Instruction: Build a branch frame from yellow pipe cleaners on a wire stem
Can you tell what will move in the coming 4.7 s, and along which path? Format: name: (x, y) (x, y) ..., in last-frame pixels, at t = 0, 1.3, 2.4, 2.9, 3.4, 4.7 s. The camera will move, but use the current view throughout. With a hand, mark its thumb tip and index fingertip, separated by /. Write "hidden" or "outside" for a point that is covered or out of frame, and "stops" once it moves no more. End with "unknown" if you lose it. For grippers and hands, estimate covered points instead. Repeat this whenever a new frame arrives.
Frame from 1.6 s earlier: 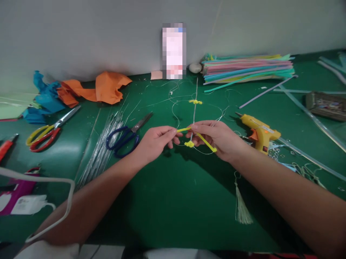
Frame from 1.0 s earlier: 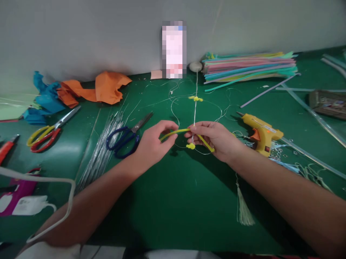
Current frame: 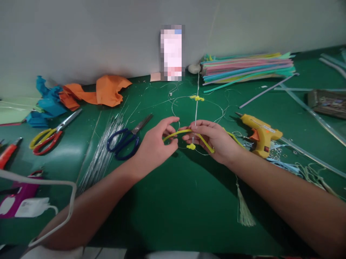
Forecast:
left hand: (176, 140)/(180, 121) (178, 130)/(175, 135) (164, 120)/(158, 129) (180, 134)/(176, 147) (181, 139)/(174, 151) (179, 138)/(174, 139)
right hand: (189, 127)/(192, 128) (185, 130)/(188, 132) (187, 130)/(187, 131) (193, 124)/(193, 127) (196, 122)/(196, 125) (191, 124)/(192, 131)

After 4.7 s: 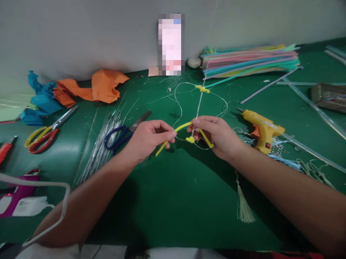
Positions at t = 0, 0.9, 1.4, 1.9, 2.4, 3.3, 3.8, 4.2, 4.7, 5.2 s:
left hand: (177, 135)/(173, 136) (176, 131)/(175, 130) (179, 130)/(175, 131) (176, 128)/(173, 117) (179, 129)/(176, 123) (169, 118)/(172, 125) (178, 129)/(176, 131) (178, 128)/(177, 130) (180, 131)/(180, 135) (180, 132)/(179, 135)

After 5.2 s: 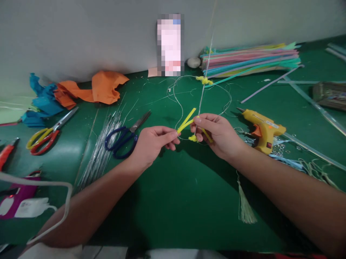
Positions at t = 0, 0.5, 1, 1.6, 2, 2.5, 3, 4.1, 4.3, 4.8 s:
wire frame with yellow pipe cleaners: (198, 115) (197, 115) (192, 113) (179, 102) (194, 114) (189, 114) (184, 117) (188, 109) (190, 108) (193, 106)
blue-handled scissors: (129, 133) (129, 133) (129, 133) (129, 133) (129, 133) (129, 133) (129, 133) (130, 134) (131, 133) (130, 118)
left hand: (180, 132)/(179, 135) (179, 133)/(178, 135) (172, 126)/(172, 130) (163, 121)/(165, 125) (184, 132)/(183, 140) (183, 133)/(180, 140) (178, 129)/(175, 132) (131, 139)/(123, 136) (128, 138)/(125, 135) (128, 124)/(126, 113)
right hand: (192, 118)/(194, 126) (191, 120)/(193, 127) (204, 107)/(192, 122) (187, 133)/(187, 126) (183, 133)/(185, 130) (180, 137)/(185, 133) (179, 137)/(186, 138) (189, 124)/(193, 129) (190, 122)/(194, 126) (192, 120)/(195, 124)

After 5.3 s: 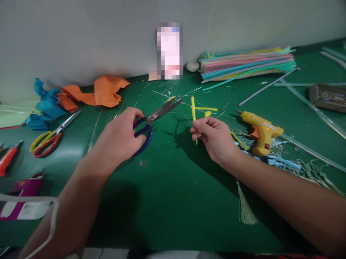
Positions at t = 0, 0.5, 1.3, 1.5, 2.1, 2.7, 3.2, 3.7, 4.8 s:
wire frame with yellow pipe cleaners: (194, 109) (196, 106) (189, 109) (189, 110) (186, 114) (186, 114) (185, 114) (186, 113) (189, 110)
blue-handled scissors: (147, 123) (156, 129) (168, 136) stops
left hand: (142, 134)/(143, 119) (149, 141)/(153, 126) (164, 146)/(167, 132) (166, 146)/(167, 132) (164, 146)/(167, 139) (166, 147)/(168, 137) (165, 146)/(167, 137) (165, 146)/(168, 135) (161, 145)/(167, 136)
right hand: (192, 122)/(196, 126) (194, 120)/(198, 125) (189, 128)/(190, 128) (188, 130)/(189, 130) (188, 133)/(189, 131) (188, 133)/(190, 131) (188, 133)/(190, 132) (188, 132)/(191, 132) (192, 128)/(196, 131)

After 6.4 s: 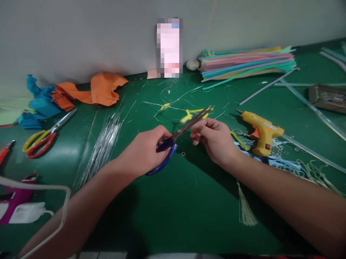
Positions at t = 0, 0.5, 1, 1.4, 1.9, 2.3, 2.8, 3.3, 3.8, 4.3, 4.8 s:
wire frame with yellow pipe cleaners: (189, 112) (193, 109) (199, 106) (196, 108) (196, 108) (194, 107) (190, 105) (180, 114) (179, 113) (184, 114) (193, 111)
blue-handled scissors: (172, 140) (151, 125) (145, 138) (157, 140) (163, 144) (153, 147) (135, 141) stops
left hand: (172, 148)/(172, 142) (153, 131)/(151, 124) (142, 145)/(140, 142) (154, 145)/(154, 142) (167, 150)/(171, 141) (155, 149)/(163, 135) (148, 121)/(150, 117) (181, 134)/(186, 131) (178, 134)/(181, 137) (179, 138)/(185, 141) (180, 141)/(186, 141)
right hand: (190, 127)/(195, 130) (195, 121)/(198, 126) (199, 119)/(203, 124) (196, 119)/(200, 126) (196, 119)/(200, 126) (195, 120)/(197, 125) (193, 123)/(191, 126) (183, 134)/(183, 139) (183, 133)/(184, 139) (183, 138)/(186, 139) (184, 136)/(189, 135)

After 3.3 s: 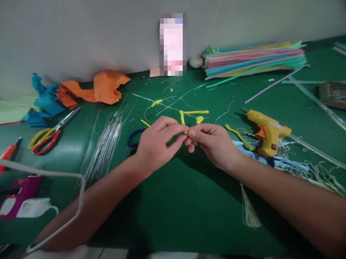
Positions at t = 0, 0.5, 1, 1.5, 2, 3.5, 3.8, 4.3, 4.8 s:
wire frame with yellow pipe cleaners: (183, 112) (182, 111) (188, 112) (197, 110) (197, 110) (201, 114) (197, 114) (193, 115) (191, 112)
left hand: (184, 133)/(189, 130) (181, 133)/(183, 136) (182, 137)/(187, 140) (182, 139)/(189, 140) (189, 134)/(185, 138) (189, 137)/(185, 143) (188, 135)/(184, 143) (185, 137)/(181, 142) (183, 140)/(179, 141)
right hand: (186, 133)/(186, 138) (187, 132)/(186, 138) (186, 137)/(189, 137) (187, 134)/(192, 134) (188, 133)/(193, 134) (187, 136)/(190, 142) (185, 138)/(189, 141) (182, 139)/(187, 141) (181, 139)/(189, 139)

